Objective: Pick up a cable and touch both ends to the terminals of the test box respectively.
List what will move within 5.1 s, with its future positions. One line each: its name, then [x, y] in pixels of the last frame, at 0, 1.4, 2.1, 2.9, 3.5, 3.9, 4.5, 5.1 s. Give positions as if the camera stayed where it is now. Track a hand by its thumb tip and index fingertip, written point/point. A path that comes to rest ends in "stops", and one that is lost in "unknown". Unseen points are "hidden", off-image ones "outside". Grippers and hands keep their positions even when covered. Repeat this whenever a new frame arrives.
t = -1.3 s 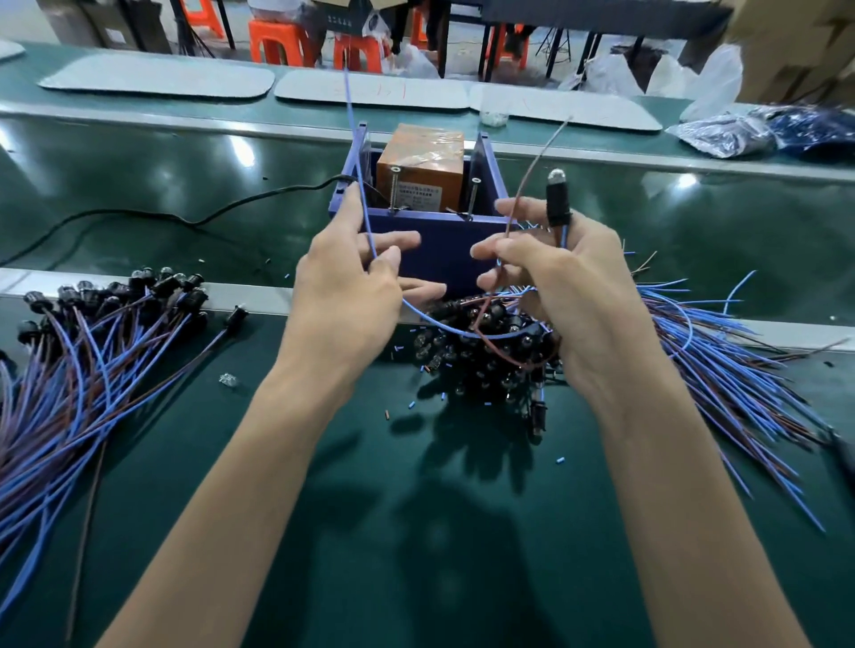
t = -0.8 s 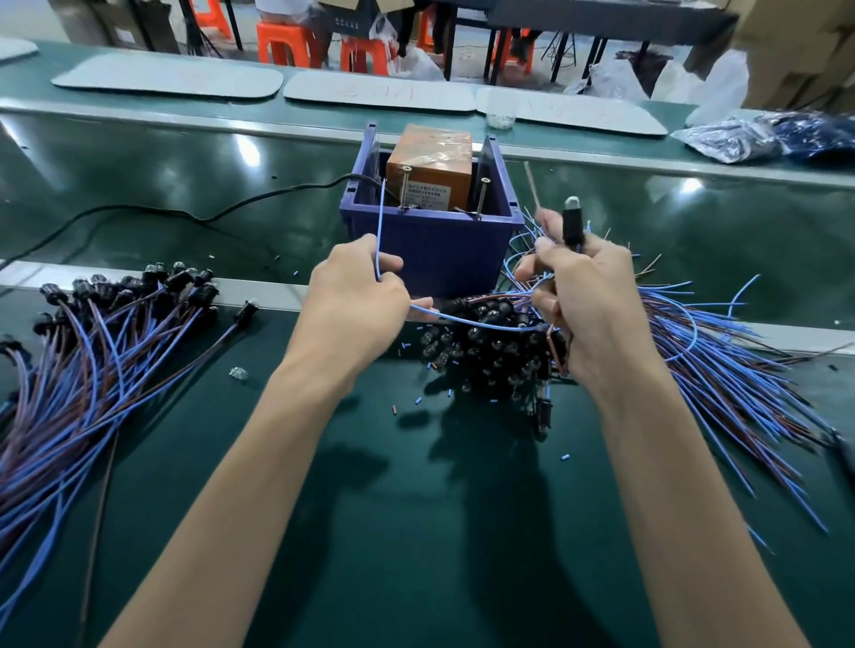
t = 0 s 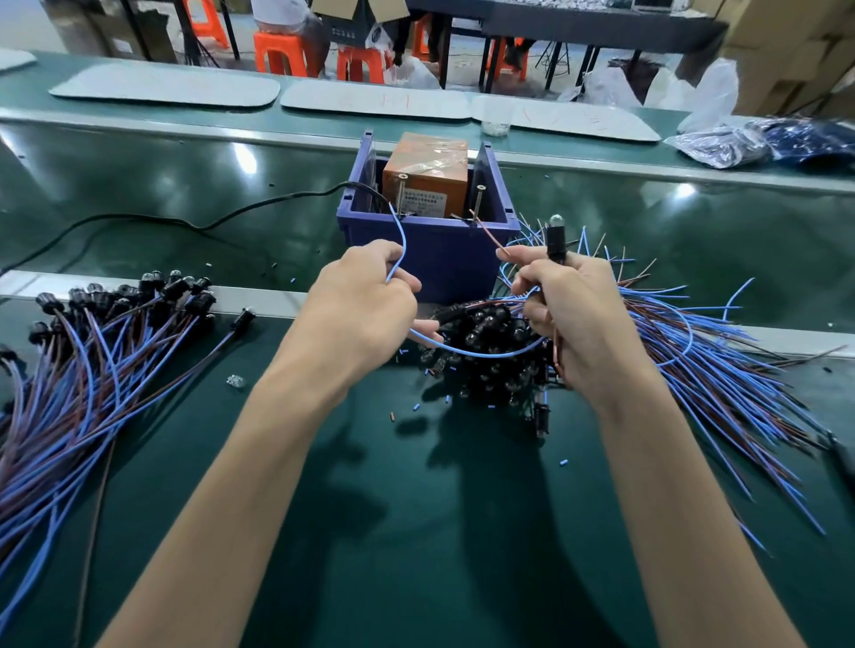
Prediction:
blue and brown cable with bulb socket: [481, 354] [486, 368] [475, 403] [482, 369] [484, 383] hidden hidden hidden
left hand: [376, 287]/[406, 242] [391, 285]/[437, 220] [393, 307]/[440, 261] [357, 276]/[386, 227] [360, 301]/[376, 271] unknown
right hand: [525, 281]/[495, 272] [523, 272]/[492, 245] [492, 255]/[476, 269] [514, 270]/[510, 276] [545, 227]/[521, 265] unknown

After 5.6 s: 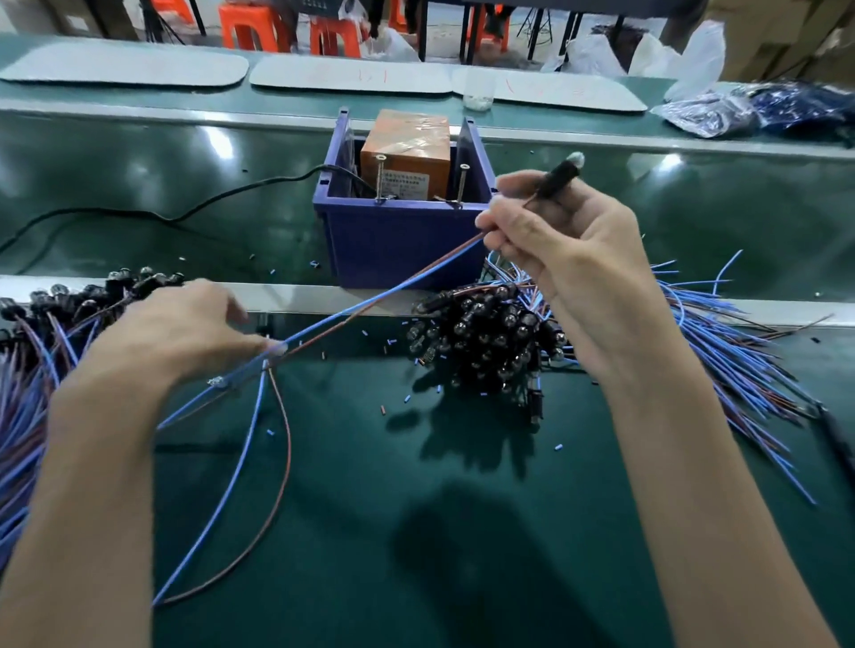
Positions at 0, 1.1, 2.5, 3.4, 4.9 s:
blue and brown cable with bulb socket: [387, 294] [480, 375] [475, 349] [470, 351] hidden
left hand: [290, 344]/[257, 335] [467, 249]/[497, 283] [348, 260]/[367, 233] [346, 259]/[372, 240] unknown
right hand: [500, 197]/[501, 192] [459, 227]/[456, 244] [538, 240]/[513, 221] [541, 243]/[513, 228] unknown

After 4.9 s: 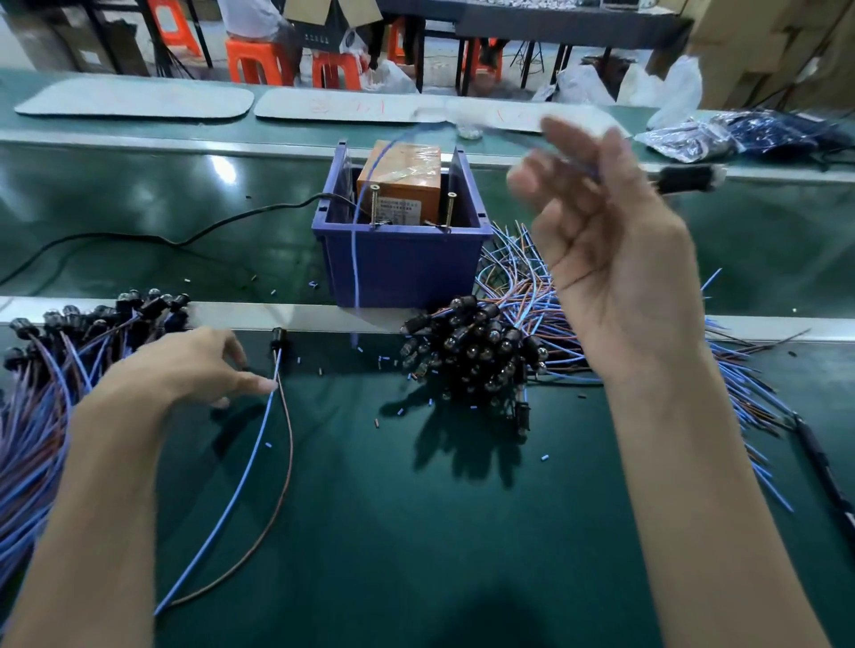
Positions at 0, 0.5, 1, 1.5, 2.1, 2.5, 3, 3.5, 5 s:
blue and brown cable with bulb socket: [244, 474] [291, 436] [328, 406] [356, 383] [414, 246] [457, 383] [450, 393] [457, 351] [447, 335]

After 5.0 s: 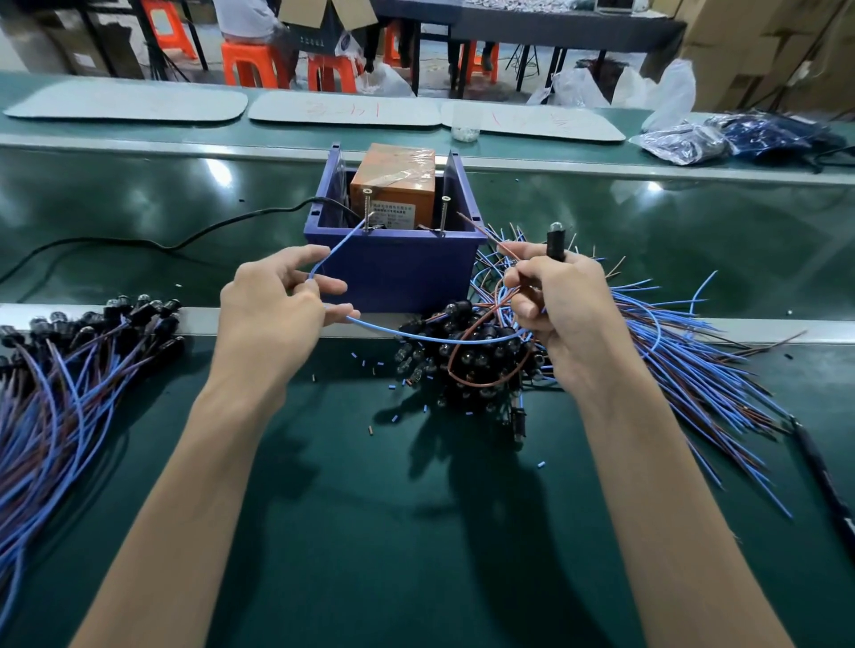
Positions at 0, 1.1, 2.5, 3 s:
blue and brown cable with bulb socket: [441, 341] [442, 346] [442, 361] [447, 365]
left hand: [298, 286]/[327, 246] [291, 279]/[335, 253] [301, 281]/[345, 257] [304, 283]/[353, 260]
right hand: [521, 273]/[499, 251] [507, 277]/[480, 256] [499, 275]/[473, 254] [497, 274]/[492, 265]

